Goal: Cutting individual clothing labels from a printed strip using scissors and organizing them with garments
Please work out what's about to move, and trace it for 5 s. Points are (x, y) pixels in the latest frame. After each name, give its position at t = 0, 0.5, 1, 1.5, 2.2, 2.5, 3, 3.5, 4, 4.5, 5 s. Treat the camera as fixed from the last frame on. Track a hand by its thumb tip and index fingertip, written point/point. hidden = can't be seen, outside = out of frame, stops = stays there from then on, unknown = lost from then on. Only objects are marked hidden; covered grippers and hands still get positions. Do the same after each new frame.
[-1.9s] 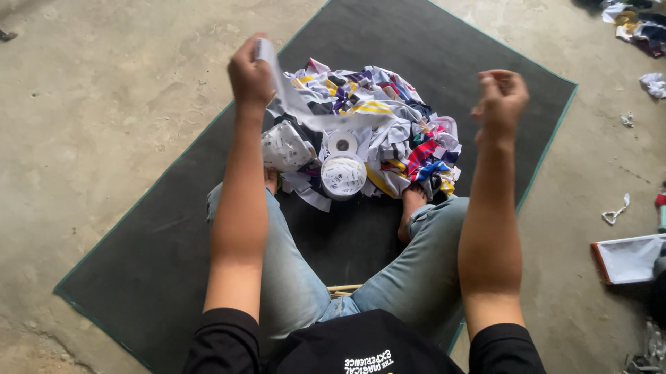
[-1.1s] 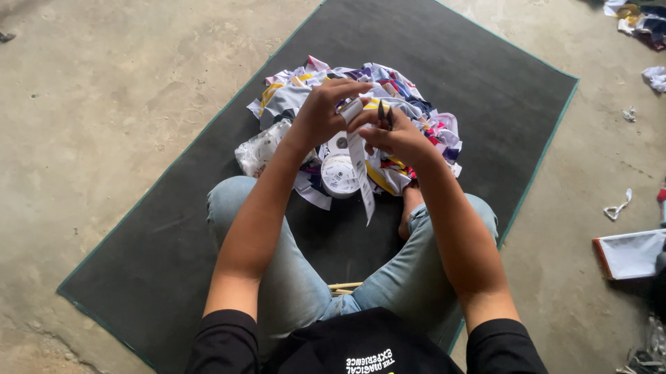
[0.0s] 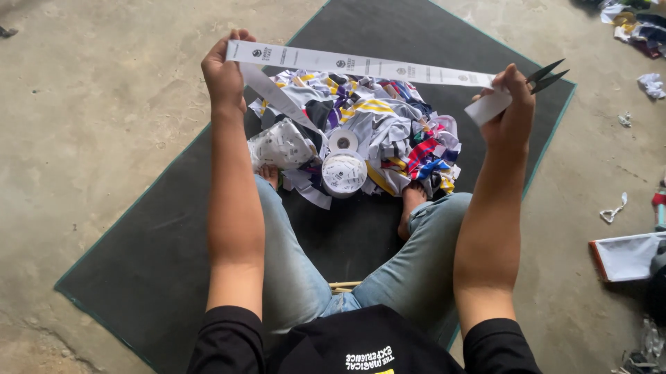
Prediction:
black thread snips: (539, 80) (558, 77) (536, 100) (529, 127) (475, 95) (441, 89) (464, 102) (385, 110) stops
white printed label strip: (356, 65) (363, 66) (375, 104) (384, 142) (355, 109) (350, 126) (393, 149) (379, 163) (371, 161) (368, 159) (378, 164)
left hand: (235, 32)/(247, 33) (214, 35)/(219, 28) (251, 68)/(252, 36) (273, 129)/(287, 92) (251, 78)/(244, 62) (274, 110)/(274, 110) (322, 157)/(318, 157) (380, 143)/(381, 117) (376, 132)/(367, 124) (363, 111)/(361, 105) (382, 127)/(375, 120)
right hand: (509, 68)/(498, 82) (520, 66)/(524, 55) (501, 99)/(517, 84) (503, 132)/(515, 120) (456, 97)/(463, 87) (426, 93)/(434, 86) (449, 106)/(456, 97) (371, 120)/(372, 105) (370, 119)/(370, 99) (376, 108)/(384, 95) (376, 109)/(382, 96)

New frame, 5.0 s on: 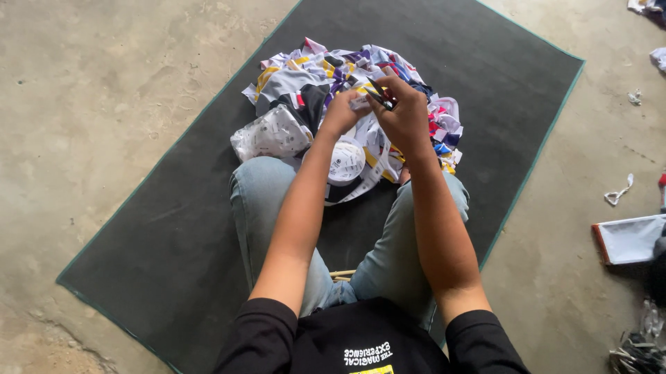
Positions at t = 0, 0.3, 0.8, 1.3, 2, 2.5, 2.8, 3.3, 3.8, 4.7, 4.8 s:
black thread snips: (381, 96) (383, 96) (373, 88) (395, 90) (405, 86) (388, 90) (388, 89) (375, 94) (398, 95) (393, 99) (399, 96)
white printed label strip: (373, 151) (372, 145) (370, 157) (304, 145) (274, 101) (245, 90) (245, 76) (289, 57) (354, 65) (354, 74) (357, 74)
left hand: (376, 111)/(369, 104) (359, 109)/(351, 107) (338, 106)/(334, 103) (282, 142)/(275, 145) (225, 79)/(217, 84) (157, 53)/(155, 58) (162, 35)/(158, 41) (289, 37)/(285, 38) (356, 54)/(357, 55) (351, 59)/(359, 58) (353, 61)/(360, 59)
right hand: (366, 93)/(372, 79) (370, 95)/(376, 85) (361, 93)/(366, 80) (379, 90)/(383, 78) (391, 86)/(393, 75) (374, 89)/(380, 76) (378, 96)/(381, 79) (369, 108)/(378, 97) (389, 91)/(385, 89) (374, 99)/(380, 92) (377, 93)/(379, 89)

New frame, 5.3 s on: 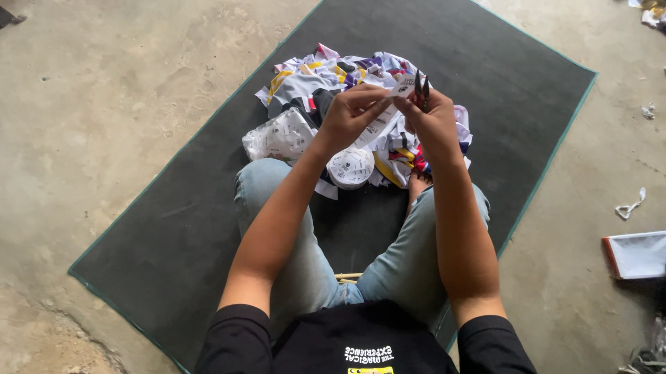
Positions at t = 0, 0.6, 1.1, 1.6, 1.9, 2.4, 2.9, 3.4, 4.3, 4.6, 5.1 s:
black thread snips: (421, 92) (436, 85) (418, 86) (412, 105) (405, 108) (397, 112) stops
white printed label strip: (387, 112) (401, 97) (378, 109) (367, 104) (372, 108) (377, 115) stops
left hand: (390, 102)/(397, 89) (394, 126)/(406, 103) (390, 118)/(397, 81) (378, 112)/(375, 60) (382, 119)/(383, 70) (387, 124)/(392, 74) stops
right hand: (397, 98)/(403, 105) (410, 87)/(416, 97) (410, 94)/(406, 92) (410, 104)/(402, 108) (398, 109)/(413, 117) (396, 115)/(400, 117) stops

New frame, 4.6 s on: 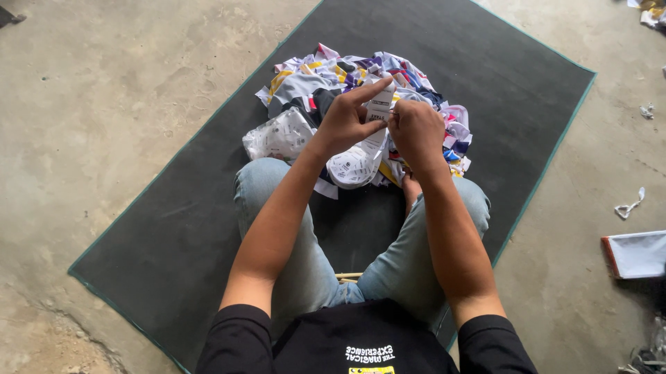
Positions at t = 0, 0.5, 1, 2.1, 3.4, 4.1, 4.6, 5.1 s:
black thread snips: (392, 114) (392, 113) (391, 112) (410, 107) (441, 104) (437, 109) (425, 103) (426, 101)
white printed label strip: (377, 116) (376, 116) (378, 116) (374, 116) (393, 129) (395, 119) (389, 127) (388, 133)
left hand: (388, 123)/(392, 75) (388, 124)/(392, 76) (387, 125)/(393, 77) (385, 123)/(390, 75) (357, 136)/(361, 111) (346, 161)/(340, 159) (358, 136)/(353, 134) (404, 100)/(403, 74)
right hand: (395, 116)/(396, 111) (395, 116)/(398, 115) (396, 115)/(398, 116) (401, 105)/(410, 111) (417, 97)/(423, 98) (410, 99)/(414, 97) (405, 97)/(412, 98) (405, 99)/(413, 104)

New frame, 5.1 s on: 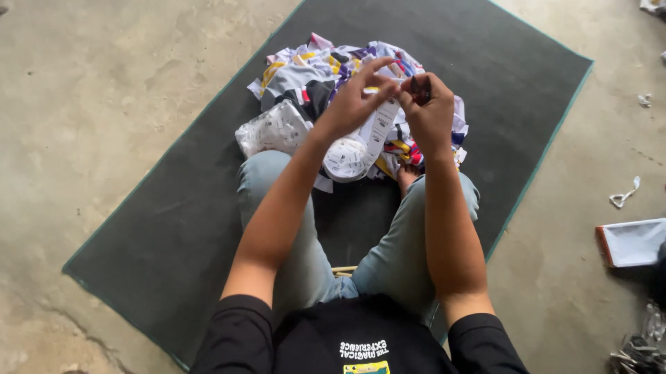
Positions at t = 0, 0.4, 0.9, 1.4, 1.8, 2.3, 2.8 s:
black thread snips: (419, 89) (432, 86) (447, 83) (445, 83) (445, 81) (400, 104) (382, 74)
white printed label strip: (381, 124) (388, 108) (400, 104) (397, 113) (388, 121) (366, 123) (355, 132)
left hand: (396, 89)/(395, 62) (391, 124)/(388, 75) (400, 128)/(400, 62) (396, 142)/(410, 125) (395, 128)/(411, 103) (389, 107)/(392, 86) (357, 79)/(358, 71)
right hand: (398, 88)/(407, 93) (399, 90)/(405, 85) (414, 81)/(420, 76) (415, 80)/(421, 76) (419, 80)/(424, 74) (388, 105)/(389, 93) (374, 104)/(398, 86)

